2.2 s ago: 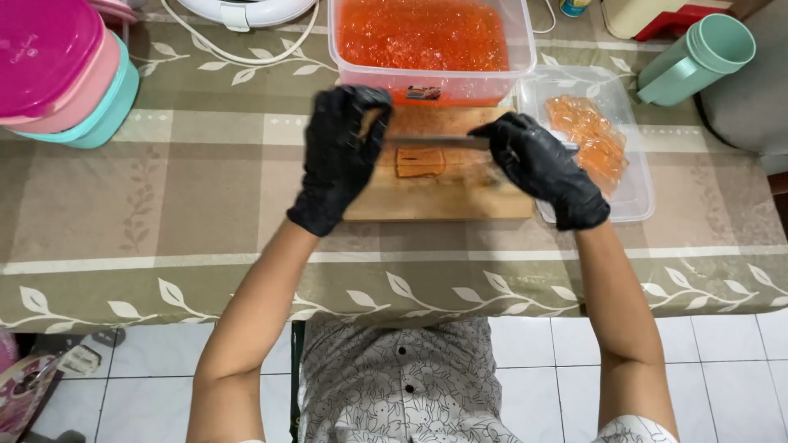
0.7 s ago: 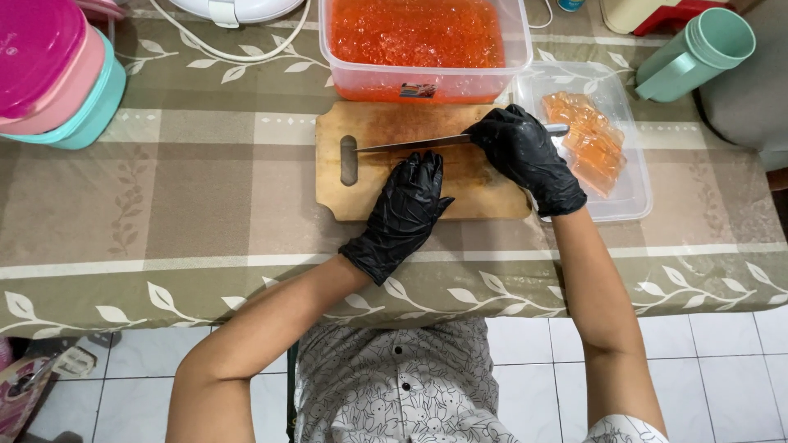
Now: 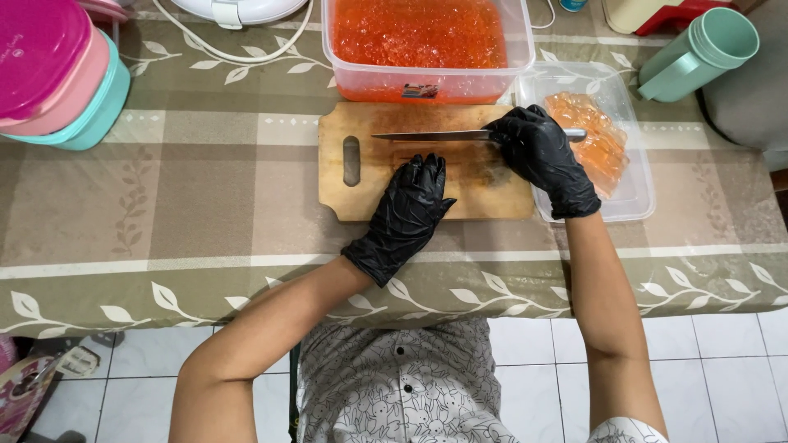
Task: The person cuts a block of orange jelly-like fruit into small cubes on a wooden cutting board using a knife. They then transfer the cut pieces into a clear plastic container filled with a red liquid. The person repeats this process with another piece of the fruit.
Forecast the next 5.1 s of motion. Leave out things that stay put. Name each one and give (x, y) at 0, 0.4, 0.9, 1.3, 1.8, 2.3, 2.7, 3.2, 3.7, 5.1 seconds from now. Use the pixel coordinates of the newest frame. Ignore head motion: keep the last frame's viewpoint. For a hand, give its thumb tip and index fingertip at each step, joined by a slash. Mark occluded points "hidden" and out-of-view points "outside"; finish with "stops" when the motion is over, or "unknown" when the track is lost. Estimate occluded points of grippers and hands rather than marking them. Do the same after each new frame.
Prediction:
steel kitchen knife: (478, 134) (474, 142) (473, 143) (481, 139) (471, 147) (478, 145) (475, 149) (469, 152) (480, 150) (488, 158)
left hand: (453, 199)/(446, 163) (452, 200)/(446, 163) (452, 200)/(445, 162) (454, 199)/(447, 168) (454, 197)/(446, 165) (453, 197)/(446, 166) (459, 192)/(442, 163) (453, 193)/(439, 163) (453, 197)/(438, 168) (397, 132)/(401, 110)
right hand: (497, 139)/(490, 135) (491, 142)/(485, 138) (490, 144)/(484, 137) (498, 142)/(491, 139) (489, 147)/(480, 144) (495, 148)/(491, 141) (496, 150)/(489, 147) (488, 149)/(481, 146) (500, 153)/(497, 152) (506, 156)/(504, 159)

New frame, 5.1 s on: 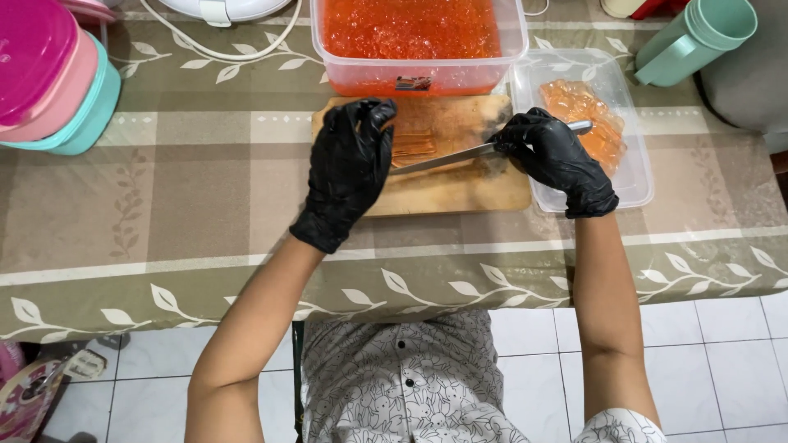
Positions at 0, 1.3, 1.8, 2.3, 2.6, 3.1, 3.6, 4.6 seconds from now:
steel kitchen knife: (483, 150) (473, 205) (452, 209) (450, 216) (449, 215) (443, 207) (450, 218) (440, 212)
left hand: (388, 127)/(392, 104) (422, 156)/(417, 126) (420, 153)/(416, 128) (422, 151)/(420, 127) (425, 148)/(407, 114) (430, 151)/(405, 110) (425, 150)/(418, 127) (425, 151)/(415, 118)
right hand: (501, 147)/(498, 150) (471, 216)/(471, 193) (450, 218)/(450, 185) (449, 224)/(450, 189) (446, 220)/(446, 188) (443, 210)/(441, 181) (449, 223)/(448, 188) (439, 215)/(437, 185)

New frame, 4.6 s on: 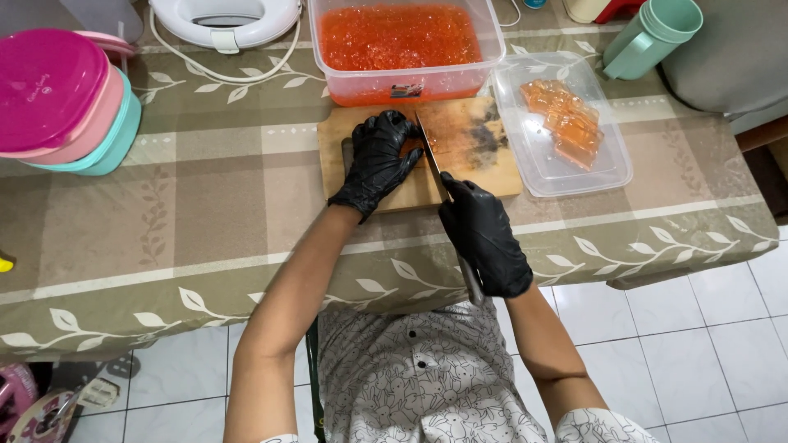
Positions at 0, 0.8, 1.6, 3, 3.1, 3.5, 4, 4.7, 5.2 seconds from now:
steel kitchen knife: (445, 197) (448, 205) (440, 204) (437, 205) (440, 210) (439, 209) (432, 200) (438, 211) (432, 209)
left hand: (425, 147)/(413, 119) (417, 150)/(412, 130) (418, 149)/(411, 128) (417, 147)/(402, 118) (416, 152)/(406, 123) (408, 152)/(400, 128) (411, 150)/(402, 124) (408, 152)/(400, 125) (407, 149)/(395, 125)
right hand: (444, 200)/(439, 173) (448, 213)/(444, 180) (443, 212)/(438, 182) (441, 214)/(434, 183) (445, 218)/(438, 189) (443, 214)/(436, 181) (434, 208)/(429, 179) (442, 216)/(437, 185) (434, 215)/(427, 182)

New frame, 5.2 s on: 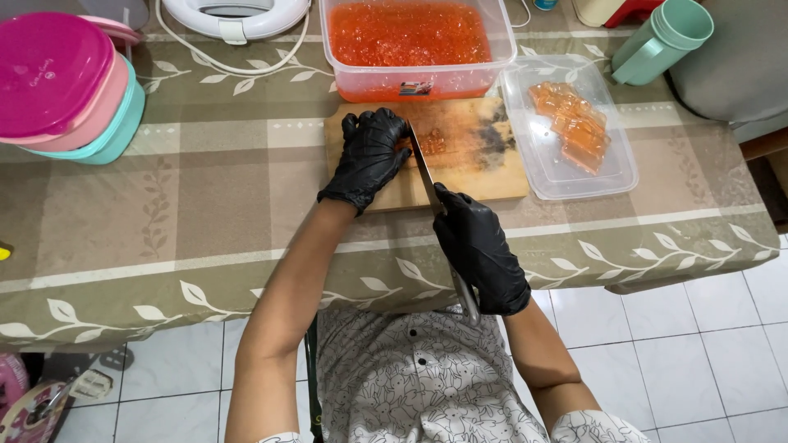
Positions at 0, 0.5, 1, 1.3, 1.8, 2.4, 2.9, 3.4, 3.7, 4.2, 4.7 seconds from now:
steel kitchen knife: (437, 208) (431, 197) (441, 211) (435, 209) (428, 197) (438, 211) (430, 211) (424, 201) (433, 211) (449, 190) (429, 171)
left hand: (413, 147)/(402, 123) (416, 144)/(393, 111) (412, 151)/(403, 123) (411, 149)/(402, 127) (415, 149)/(397, 111) (411, 153)/(401, 120) (411, 147)/(392, 114) (411, 147)/(386, 108) (410, 147)/(391, 110) (395, 99)/(387, 98) (419, 128)/(403, 119)
right hand: (440, 214)/(434, 181) (435, 205)/(431, 175) (443, 217)/(438, 183) (438, 215)/(432, 183) (429, 204)/(425, 174) (442, 217)/(437, 186) (432, 219)/(427, 187) (425, 206)/(421, 176) (438, 218)/(431, 188) (466, 206)/(450, 173) (455, 194)/(454, 174)

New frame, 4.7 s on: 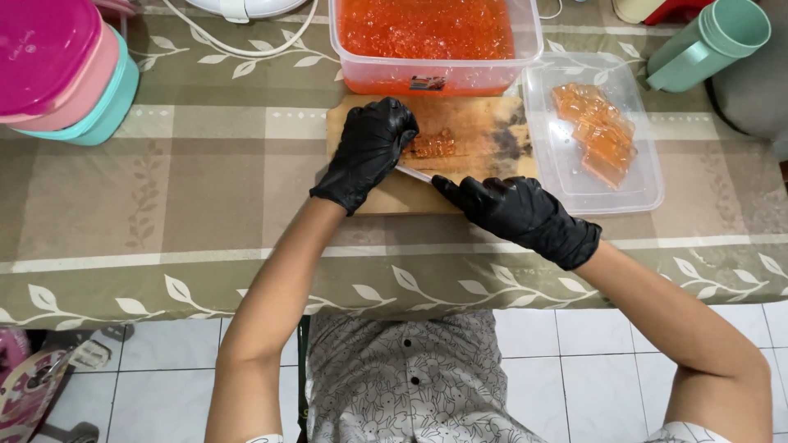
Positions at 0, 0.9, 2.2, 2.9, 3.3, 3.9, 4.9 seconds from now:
orange jelly block: (431, 145) (428, 145) (432, 139) (435, 115) (437, 7) (430, 143) (430, 143)
left hand: (425, 130)/(410, 118) (416, 134)/(409, 131) (437, 155)/(430, 128) (448, 135)/(444, 111) (432, 19)/outside outside (410, 12)/outside
right hand: (457, 208)/(457, 186) (453, 192)/(436, 186) (427, 131)/(434, 122) (442, 120)/(435, 100) (447, 10)/outside outside (442, 15)/(444, 23)

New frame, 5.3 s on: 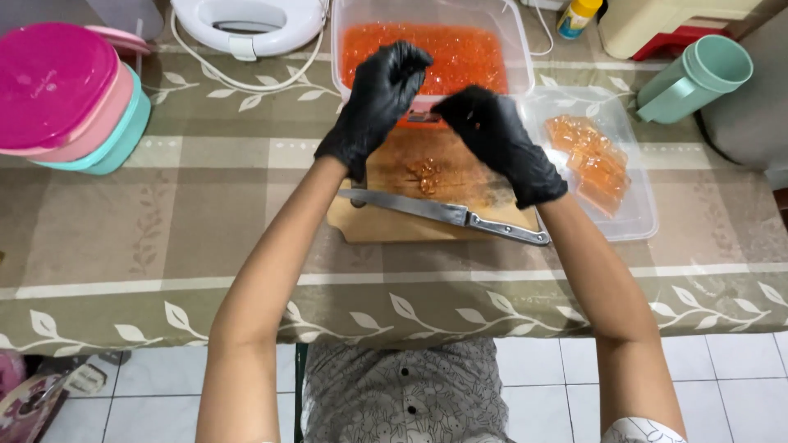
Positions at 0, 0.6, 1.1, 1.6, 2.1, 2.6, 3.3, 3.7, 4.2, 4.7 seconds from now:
orange jelly block: (425, 175) (418, 175) (425, 174) (426, 169) (428, 167) (431, 155) (429, 59) hidden hidden hidden
left hand: (421, 70)/(430, 63) (410, 162)/(409, 132) (426, 181)/(425, 146) (429, 176)/(424, 143) (432, 175)/(431, 150) (435, 170)/(438, 144) (402, 68)/(429, 40) (416, 53)/(420, 49) (412, 47)/(414, 28) (407, 66)/(429, 31)
right hand: (443, 109)/(435, 113) (427, 172)/(411, 169) (423, 197)/(421, 168) (426, 167)/(428, 159) (427, 171)/(430, 160) (432, 167)/(433, 145) (436, 52)/(435, 53) (437, 67)/(430, 58) (437, 67)/(435, 70) (470, 83)/(438, 53)

